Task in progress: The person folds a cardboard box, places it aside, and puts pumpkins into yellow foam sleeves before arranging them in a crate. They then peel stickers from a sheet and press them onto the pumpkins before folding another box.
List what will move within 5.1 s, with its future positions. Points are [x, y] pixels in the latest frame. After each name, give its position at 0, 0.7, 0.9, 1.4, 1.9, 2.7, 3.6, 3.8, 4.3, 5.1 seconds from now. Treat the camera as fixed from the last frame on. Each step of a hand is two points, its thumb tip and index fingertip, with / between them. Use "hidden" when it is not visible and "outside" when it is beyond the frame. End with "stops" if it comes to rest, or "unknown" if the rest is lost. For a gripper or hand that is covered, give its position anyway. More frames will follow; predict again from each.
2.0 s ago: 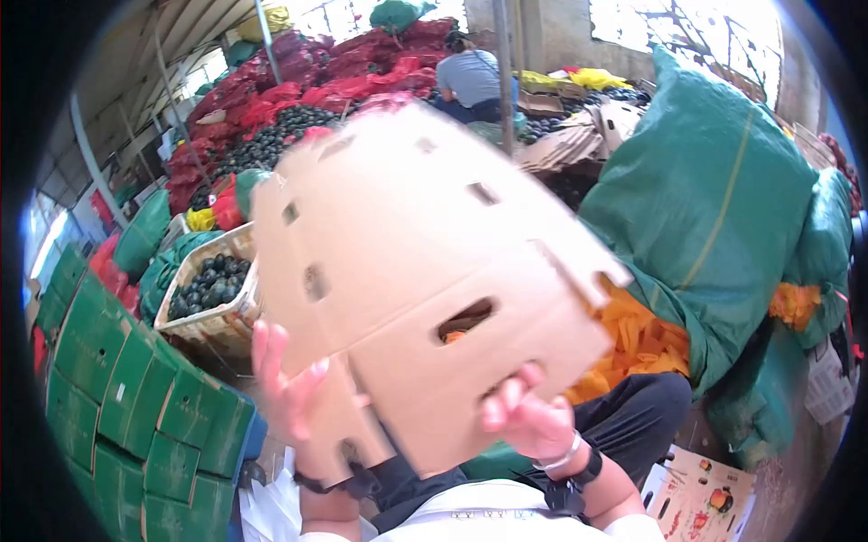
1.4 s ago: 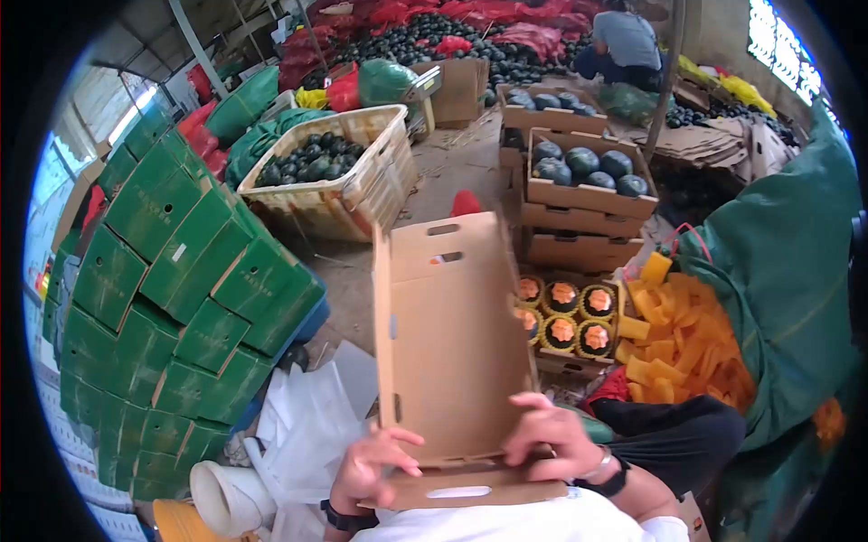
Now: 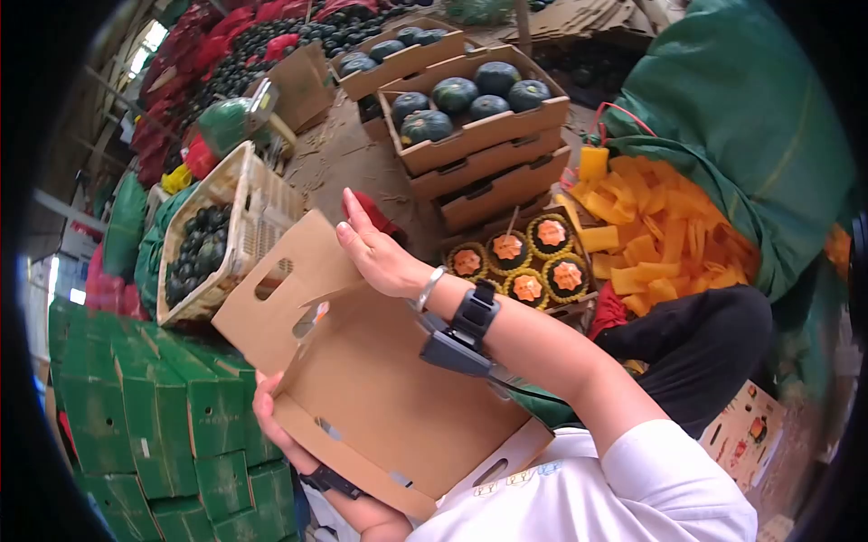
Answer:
printed cardboard box lid: [387, 379] [450, 411] [467, 262] [686, 227] [650, 221] [503, 266] [510, 263] [508, 269] [514, 259] [516, 267]
left hand: [259, 393]/[276, 374] [347, 347]/[339, 328] [287, 289]/[291, 282] [517, 226]/[506, 232] [517, 381]/[511, 366] [435, 276]/[440, 273] [445, 296]/[458, 296] [447, 302]/[462, 303] [450, 295]/[465, 299] [466, 283]/[453, 278]
right hand: [334, 228]/[342, 195] [421, 298]/[422, 292] [590, 186]/[605, 175] [624, 322]/[619, 331] [593, 288]/[586, 297] [571, 235]/[559, 231] [572, 239]/[578, 233] [568, 249]/[568, 241] [571, 229]/[565, 225] [569, 247]/[569, 246]

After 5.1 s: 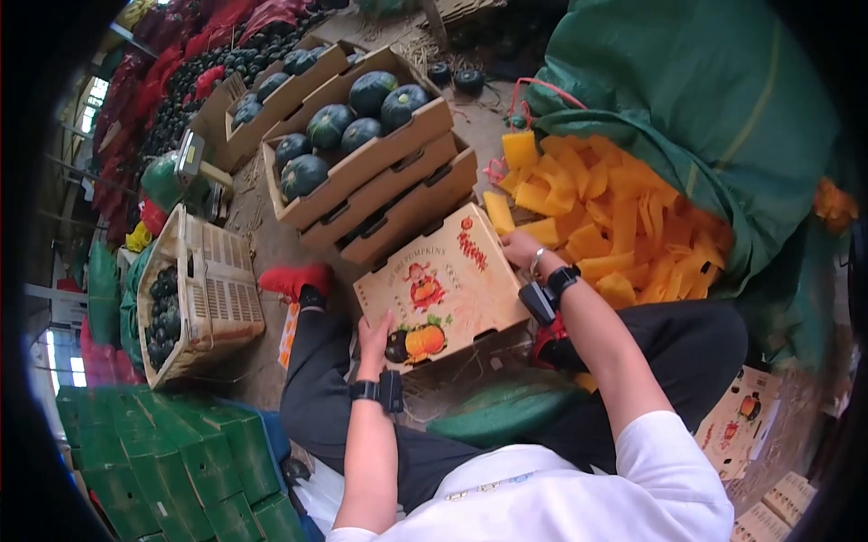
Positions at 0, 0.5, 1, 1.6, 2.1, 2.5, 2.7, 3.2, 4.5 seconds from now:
open cardboard tray: [355, 142] [355, 142] [349, 136] [423, 298] [446, 296] stops
dark green pumpkin: [304, 176] [304, 176] [304, 176] [399, 342] [417, 339] [417, 339] [417, 339] [409, 335] [431, 379]
dark green pumpkin: [293, 150] [293, 150] [293, 150] [354, 298] [386, 300] stops
striped green pumpkin: [331, 126] [331, 126] [331, 126] [412, 282] [430, 277] stops
dark green pumpkin: [362, 134] [362, 134] [362, 134] [448, 324] [460, 317] stops
dark green pumpkin: [406, 107] [406, 107] [406, 107] [495, 308] [503, 298] stops
dark green pumpkin: [373, 92] [373, 92] [373, 92] [463, 251] [477, 251] stops
yellow foam sleeve: hidden hidden hidden hidden hidden [483, 438] [504, 415] [376, 371] [440, 375]
left hand: [390, 315]/[379, 310] [401, 314]/[376, 309] [407, 312]/[381, 311] [354, 351]/[339, 317] [386, 344]/[372, 322] [478, 423]/[479, 385] [479, 440]/[480, 425] [364, 382]/[364, 371] [443, 404]/[386, 357]
right hand: [496, 255]/[498, 252] [489, 244]/[495, 218] [358, 177]/[346, 163] [454, 370]/[447, 366] [591, 257]/[592, 253] [499, 422]/[487, 406] [485, 396]/[481, 388] [404, 359]/[395, 342] [443, 338]/[419, 345]

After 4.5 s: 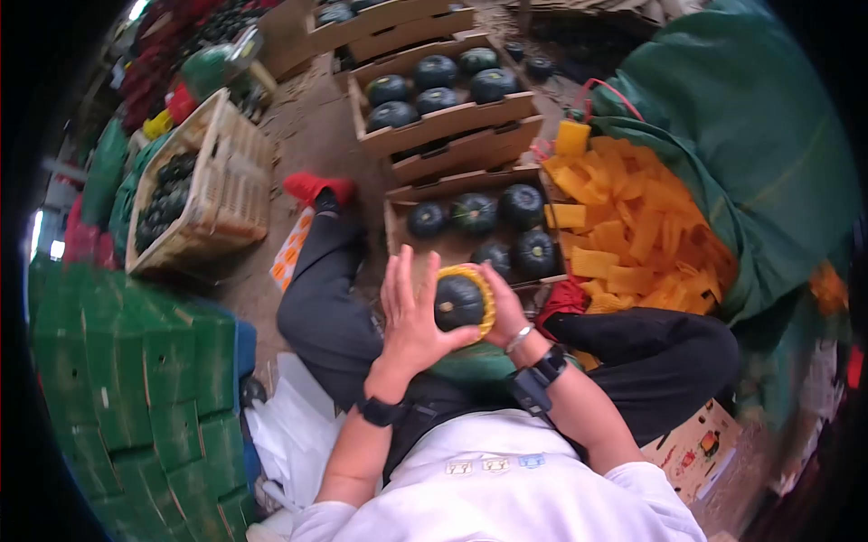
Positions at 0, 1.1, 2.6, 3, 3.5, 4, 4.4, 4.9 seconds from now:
dark green pumpkin: [458, 302] [426, 262] stops
dark green pumpkin: [427, 220] [427, 220] [421, 288] [433, 286] [424, 216] stops
yellow foam sleeve: [468, 301] [427, 258] stops
yellow foam sleeve: hidden [494, 358] [428, 283] [437, 286] [430, 215] [424, 215] stops
left hand: [468, 327]/[435, 257] [505, 349]/[500, 280] [415, 293]/[399, 262] [455, 315]/[427, 249] [437, 233]/[430, 198] [422, 234]/[428, 205] [436, 250]/[434, 240] [459, 275]/[458, 266]
right hand: [482, 263]/[456, 266] [508, 334]/[503, 308] [454, 253]/[456, 238] [457, 248]/[427, 256] [437, 291]/[424, 249] [562, 178]/[552, 166] [553, 163]/[547, 152] [539, 191]/[531, 180]

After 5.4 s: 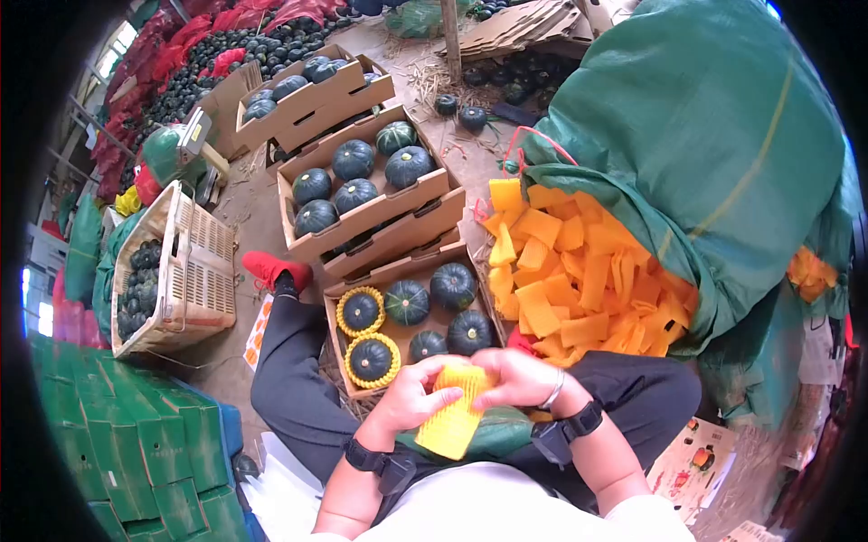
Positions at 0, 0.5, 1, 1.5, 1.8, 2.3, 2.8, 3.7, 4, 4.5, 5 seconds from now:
striped green pumpkin: [407, 301] [407, 301] [398, 302] [415, 385] [406, 367] [412, 288] [403, 297] stops
dark green pumpkin: [427, 347] [427, 347] [427, 347] [427, 347] [427, 347] [427, 347] [427, 347] [427, 347] [396, 358] [411, 399] [437, 404]
yellow foam sleeve: [453, 411] [431, 384] [343, 338] [399, 353] [406, 370] [416, 287] [404, 298] stops
yellow foam sleeve: [506, 195] [506, 195] [506, 195] [506, 195] [506, 195] [502, 191] [501, 195] [409, 382] [371, 351] [417, 393] [443, 404]
left hand: [461, 396]/[460, 348] [411, 384]/[402, 375] [347, 342]/[337, 327] [381, 382]/[397, 353] [388, 368]/[379, 346] [424, 304]/[419, 267] [416, 310]/[385, 263] [398, 384]/[400, 367] [386, 374]/[373, 344] [397, 410]/[394, 377] [443, 419]/[428, 376]
right hand: [476, 401]/[465, 378] [450, 393]/[449, 384] [397, 326]/[383, 286] [422, 344]/[411, 349] [423, 350]/[416, 335] [500, 201]/[498, 184] [504, 191]/[498, 167] [428, 377]/[422, 360] [398, 385]/[393, 341] [436, 381]/[440, 371] [449, 368]/[425, 371]

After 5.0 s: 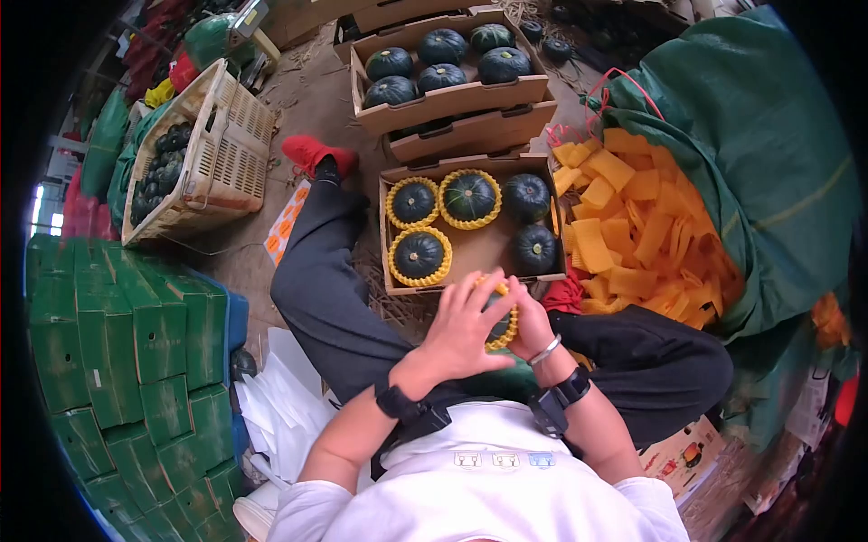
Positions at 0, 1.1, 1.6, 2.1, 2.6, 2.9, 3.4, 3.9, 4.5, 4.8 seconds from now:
dark green pumpkin: [494, 316] [476, 250] stops
dark green pumpkin: [533, 249] [533, 249] [533, 249] [533, 249] [530, 248] [494, 298] [505, 318] [536, 237] [539, 239] [528, 239]
yellow foam sleeve: [502, 316] [476, 249] stops
yellow foam sleeve: hidden hidden [502, 372] [518, 339] [463, 259] [481, 261] [507, 321] [546, 243] [543, 239] [527, 238]
yellow foam sleeve: hidden hidden hidden hidden hidden hidden hidden hidden [604, 227] [493, 367]
left hand: [500, 333]/[501, 278] [458, 301]/[457, 278] [505, 351]/[504, 320] [509, 333]/[509, 311] [462, 265]/[465, 244] [485, 315]/[493, 258] [498, 325]/[489, 280] [552, 247]/[545, 206] [535, 264]/[529, 219] [515, 351]/[518, 322]
right hand: [515, 278]/[488, 276] [605, 248]/[618, 210] [516, 356]/[524, 327] [527, 334]/[522, 315] [518, 268]/[520, 228] [508, 305]/[513, 247] [549, 296]/[534, 280] [605, 239]/[601, 234] [604, 243]/[603, 219] [518, 368]/[510, 347]

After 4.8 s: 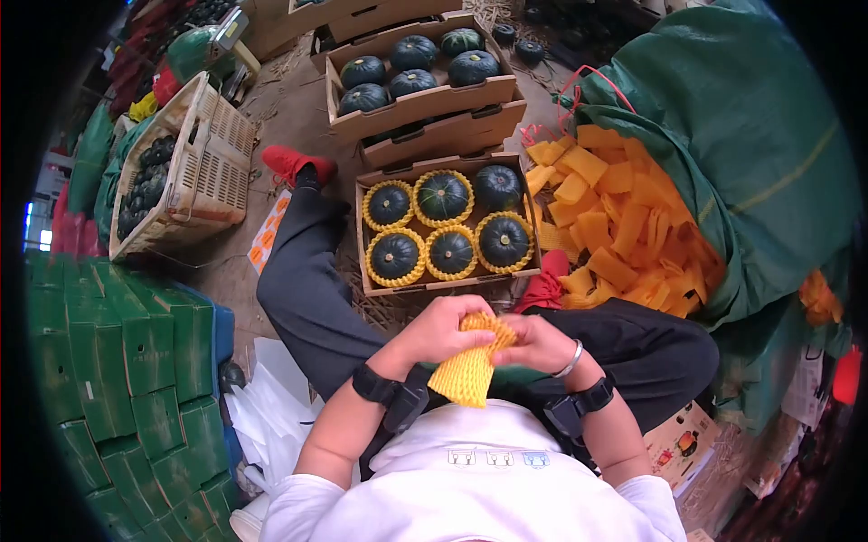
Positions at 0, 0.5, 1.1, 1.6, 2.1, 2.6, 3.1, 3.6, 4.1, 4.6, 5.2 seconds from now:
dark green pumpkin: [496, 187] [496, 187] [474, 251] [484, 295] [480, 285] [498, 183] [502, 183] [484, 180] [484, 183] [423, 187] [360, 217]
yellow foam sleeve: [471, 360] [472, 266] [428, 220] [463, 266] [477, 286] [509, 178] [511, 180] [475, 176] [473, 180] [413, 185] [361, 218]
sheet of orange stickers: [269, 232] [269, 232] [269, 232] [269, 232] [269, 232] [269, 232] [269, 232] [269, 232] [279, 264] [239, 278] [232, 275]
left hand: [491, 343]/[494, 315] [471, 274]/[478, 258] [460, 256]/[450, 215] [450, 298]/[475, 262] [477, 290]/[459, 252] [513, 192]/[499, 150] [513, 206]/[516, 172] [282, 252]/[286, 238] [289, 306]/[277, 314] [222, 296]/[228, 288] [261, 337]/[257, 315]
right hand: [495, 361]/[486, 341] [489, 271]/[492, 250] [497, 210]/[483, 221] [490, 268]/[464, 266] [513, 251]/[484, 244] [495, 226]/[506, 204] [501, 259]/[497, 219] [480, 186]/[479, 162] [482, 208]/[471, 167] [424, 217]/[411, 184] [281, 341]/[267, 319]

